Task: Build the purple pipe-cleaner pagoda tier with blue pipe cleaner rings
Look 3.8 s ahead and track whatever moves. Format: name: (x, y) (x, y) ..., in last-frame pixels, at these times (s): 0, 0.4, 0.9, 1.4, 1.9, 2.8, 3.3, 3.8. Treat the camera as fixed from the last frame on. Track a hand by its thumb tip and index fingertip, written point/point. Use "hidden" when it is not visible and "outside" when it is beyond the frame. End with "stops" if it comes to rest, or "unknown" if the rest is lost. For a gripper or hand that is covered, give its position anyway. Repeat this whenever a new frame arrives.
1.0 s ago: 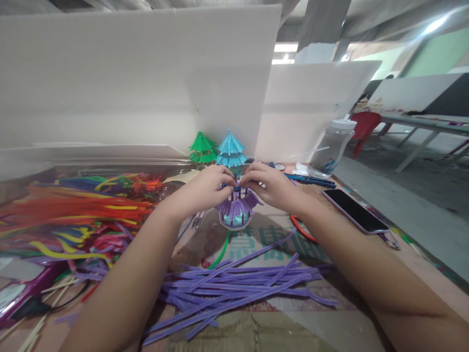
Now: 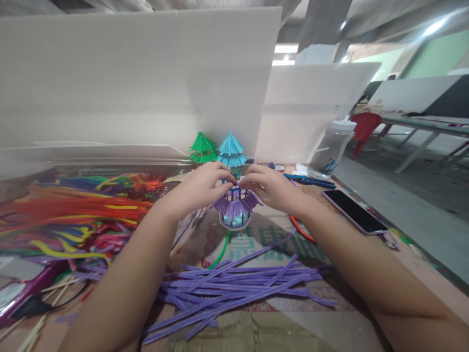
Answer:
long blue pipe cleaner: (238, 187) (238, 187) (238, 186) (245, 173) (252, 172) (275, 165) (270, 138) (264, 126)
red and yellow scissors: (301, 230) (301, 230) (301, 230) (301, 230) (301, 230) (301, 230) (301, 219) (317, 198)
left hand: (231, 185)/(237, 186) (234, 186)/(236, 188) (233, 186)/(236, 187) (242, 174)/(245, 178) (246, 171)/(247, 178) (247, 166)/(242, 173) (233, 148)/(227, 151) (226, 141)/(219, 146)
right hand: (246, 184)/(238, 189) (245, 185)/(239, 190) (243, 187)/(240, 188) (250, 178)/(249, 180) (254, 175)/(254, 177) (298, 166)/(291, 154) (310, 226)/(291, 209) (304, 201)/(293, 193)

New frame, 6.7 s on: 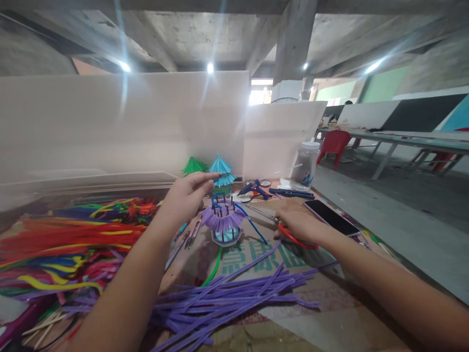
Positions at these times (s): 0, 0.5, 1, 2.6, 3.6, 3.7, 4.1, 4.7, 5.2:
long blue pipe cleaner: (251, 222) (251, 222) (253, 211) (269, 255) stops
short blue pipe cleaner piece: (219, 177) (207, 174) (206, 175) (208, 194) (218, 205) stops
dark blue glue gun: (253, 190) (253, 190) (253, 190) (259, 183) (257, 196) stops
left hand: (216, 182)/(219, 180) (207, 175)/(209, 176) (208, 177)/(208, 176) (206, 193)/(205, 196) (213, 203)/(218, 203) stops
right hand: (276, 230)/(276, 223) (271, 218)/(272, 217) (254, 226)/(263, 233) (255, 190)/(257, 190) (249, 207)/(253, 210) (250, 207)/(253, 209) (249, 208)/(249, 205) stops

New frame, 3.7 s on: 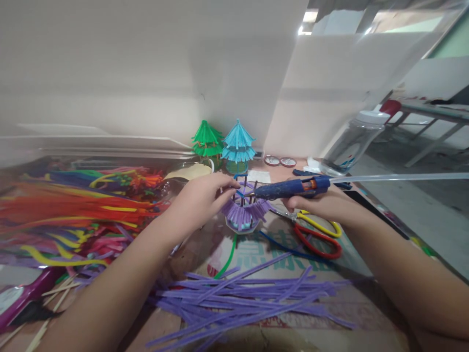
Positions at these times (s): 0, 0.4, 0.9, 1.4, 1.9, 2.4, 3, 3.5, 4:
dark blue glue gun: (295, 189) (293, 190) (293, 189) (293, 189) (303, 181) (300, 184) (299, 183) (315, 169) (300, 183)
right hand: (282, 201)/(282, 200) (281, 202)/(277, 195) (280, 203)/(272, 188) (280, 202)/(274, 191) (291, 192)/(301, 206) (288, 196)/(279, 188) (286, 197)/(277, 186) (303, 183)/(303, 195) (289, 194)/(307, 206)

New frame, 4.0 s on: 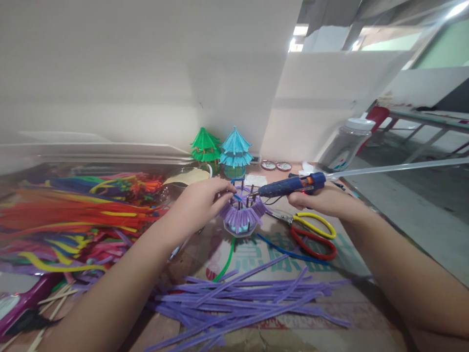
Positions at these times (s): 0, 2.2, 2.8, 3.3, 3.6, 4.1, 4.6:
dark blue glue gun: (293, 186) hidden (271, 173) (276, 172) stops
left hand: (231, 194)/(235, 194) (226, 187)/(231, 186) (229, 190)/(234, 189) (234, 194)/(236, 195) (232, 193)/(236, 192) (235, 192)/(240, 186) (234, 195)/(237, 193)

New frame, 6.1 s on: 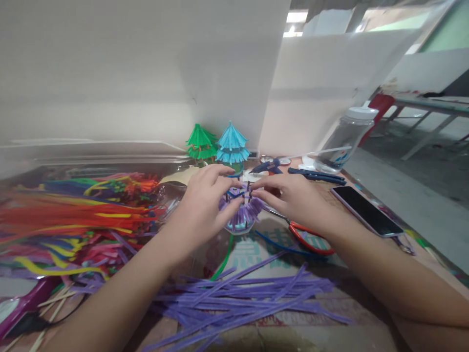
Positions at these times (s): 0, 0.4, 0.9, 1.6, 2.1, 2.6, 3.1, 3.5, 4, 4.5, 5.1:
purple pipe-cleaner pagoda: (241, 212) (241, 212) (241, 212) (241, 212) (241, 212) (241, 212) (241, 212) (241, 212) (239, 210) (253, 227) (250, 218)
short blue pipe cleaner piece: (241, 193) (240, 195) (239, 195) (239, 195) (239, 196) (240, 196) (240, 196) (239, 196) (233, 196) (244, 231) (243, 215)
left hand: (239, 198)/(241, 187) (237, 198)/(240, 193) (238, 199)/(241, 192) (237, 198)/(239, 193) (240, 198)/(240, 194) (239, 198)/(239, 194) (239, 198)/(238, 197) (240, 203)/(238, 186) (239, 208)/(225, 167) (239, 233)/(254, 178) (239, 223)/(246, 175)
right hand: (255, 192)/(250, 192) (245, 202)/(239, 200) (243, 202)/(239, 203) (243, 202)/(240, 205) (244, 202)/(240, 204) (244, 202)/(241, 204) (244, 202)/(241, 204) (244, 202)/(242, 205) (267, 189)/(271, 193) (287, 185)/(288, 196) (278, 196)/(273, 191)

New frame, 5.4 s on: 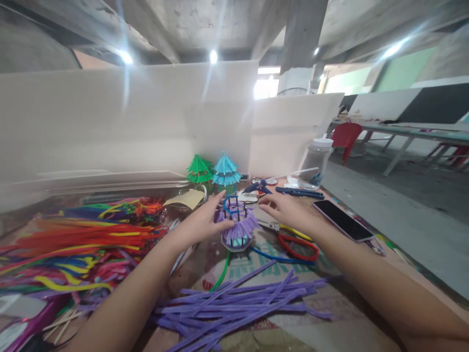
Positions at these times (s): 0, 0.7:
left hand: (233, 222)/(226, 191) (201, 212)/(200, 221)
right hand: (261, 207)/(259, 206) (274, 220)/(272, 221)

